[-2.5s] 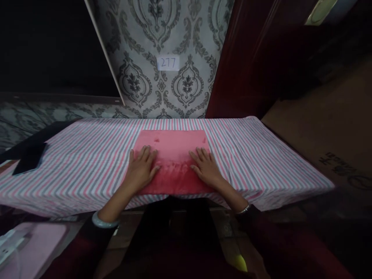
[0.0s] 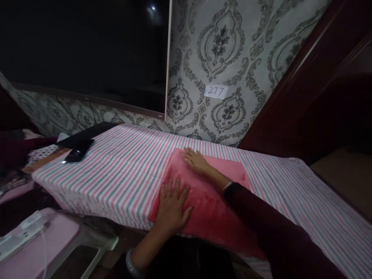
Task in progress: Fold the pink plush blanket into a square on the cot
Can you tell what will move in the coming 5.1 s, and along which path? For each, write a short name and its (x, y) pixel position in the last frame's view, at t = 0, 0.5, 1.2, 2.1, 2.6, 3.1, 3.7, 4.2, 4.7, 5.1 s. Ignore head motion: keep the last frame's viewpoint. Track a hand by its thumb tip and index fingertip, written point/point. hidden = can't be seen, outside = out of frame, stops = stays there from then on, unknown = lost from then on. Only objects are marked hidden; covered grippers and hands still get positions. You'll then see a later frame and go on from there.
pink plush blanket: (206, 194) (206, 194) (206, 194) (206, 194) (206, 194) (206, 194) (206, 194) (202, 191) (209, 176) (222, 161)
left hand: (190, 206)/(188, 187) (189, 207)/(188, 188) (186, 201)/(187, 184) (208, 220)/(217, 202) (221, 225)/(232, 207) (232, 240)/(248, 221) (212, 199)/(220, 184) unknown
right hand: (184, 161)/(178, 155) (170, 163)/(167, 156) (185, 168)/(181, 159) (202, 165)/(198, 155) (216, 175)/(210, 164) (218, 167)/(213, 159) (235, 161)/(235, 157) (237, 166)/(235, 165) (246, 152)/(248, 152) (274, 184)/(281, 168)

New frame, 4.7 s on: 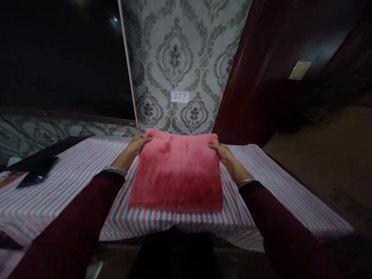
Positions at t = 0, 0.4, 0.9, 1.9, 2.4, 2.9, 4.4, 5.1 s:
pink plush blanket: (178, 171) (181, 155) (177, 179) stops
left hand: (154, 139)/(151, 138) (138, 157)/(138, 142) (138, 183)/(137, 180) (142, 185)/(136, 188) (143, 186)/(133, 195) (154, 173)/(153, 164) (166, 155)/(165, 151) (159, 154)/(161, 151)
right hand: (207, 146)/(209, 146) (224, 167)/(227, 153) (219, 197)/(217, 188) (213, 202)/(215, 184) (220, 202)/(211, 188) (208, 185)/(206, 173) (191, 158)/(192, 155) (192, 158)/(192, 155)

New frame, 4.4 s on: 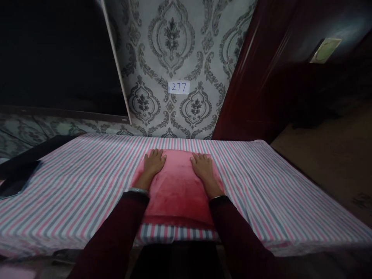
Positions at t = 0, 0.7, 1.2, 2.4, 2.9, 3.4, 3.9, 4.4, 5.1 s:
left hand: (164, 155)/(163, 150) (156, 154)/(159, 150) (175, 185)/(174, 170) (164, 210)/(167, 188) (166, 214)/(171, 194) (166, 214)/(170, 194) (184, 223)/(189, 205) (187, 226)/(190, 207) (186, 229)/(190, 210)
right hand: (192, 158)/(193, 154) (194, 158)/(194, 154) (188, 183)/(190, 171) (201, 209)/(201, 189) (203, 214)/(202, 196) (203, 215)/(202, 196) (204, 189)/(197, 175) (188, 191)/(180, 181) (173, 159)/(174, 153)

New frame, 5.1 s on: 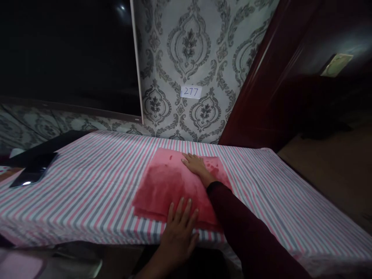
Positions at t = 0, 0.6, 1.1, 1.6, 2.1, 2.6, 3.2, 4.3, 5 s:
left hand: (195, 229)/(199, 210) (183, 218)/(185, 197) (180, 222)/(185, 198) (181, 222)/(185, 199) (180, 220)/(184, 198) (198, 221)/(201, 198) (219, 235)/(228, 210) (182, 196)/(177, 179) (154, 212)/(156, 189)
right hand: (182, 160)/(182, 154) (165, 174)/(161, 164) (168, 154)/(168, 151) (157, 169)/(154, 159) (150, 161)/(148, 156) (193, 175)/(189, 165) (200, 159)/(197, 154) (208, 196)/(206, 182) (218, 223)/(220, 200)

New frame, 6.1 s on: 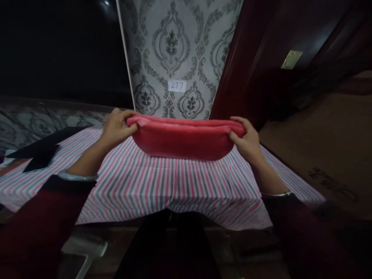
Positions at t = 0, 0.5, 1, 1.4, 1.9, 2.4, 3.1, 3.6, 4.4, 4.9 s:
pink plush blanket: (184, 137) (179, 164) (179, 169) (180, 169) (181, 167) (181, 168) (179, 168) (179, 168) (179, 168) (179, 158)
left hand: (137, 126)/(137, 118) (156, 132)/(153, 132) (159, 140)/(154, 141) (159, 138)/(155, 142) (156, 154)/(156, 155) (152, 161)/(149, 160) (156, 149)/(151, 141) (170, 147)/(165, 143) unknown
right hand: (228, 133)/(229, 120) (209, 136)/(207, 138) (201, 142)/(202, 141) (204, 142)/(205, 139) (206, 158)/(207, 151) (211, 166)/(214, 159) (206, 156)/(209, 146) (192, 149)/(193, 146) (199, 144)/(207, 142) (209, 130)/(212, 131)

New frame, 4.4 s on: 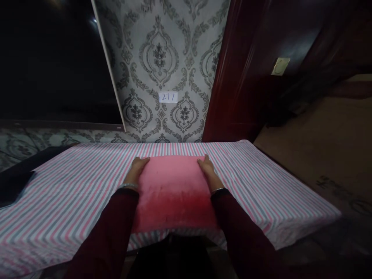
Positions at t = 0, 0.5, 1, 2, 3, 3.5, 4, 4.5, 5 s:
pink plush blanket: (174, 191) (175, 180) (174, 165) (172, 181) stops
right hand: (197, 158)/(205, 154) (206, 146)/(209, 145) (215, 173)/(217, 163) (187, 185)/(189, 172) (175, 164)/(173, 156) (160, 175)/(155, 166) (156, 162)/(156, 156) (142, 174)/(141, 164) (143, 164)/(142, 156)

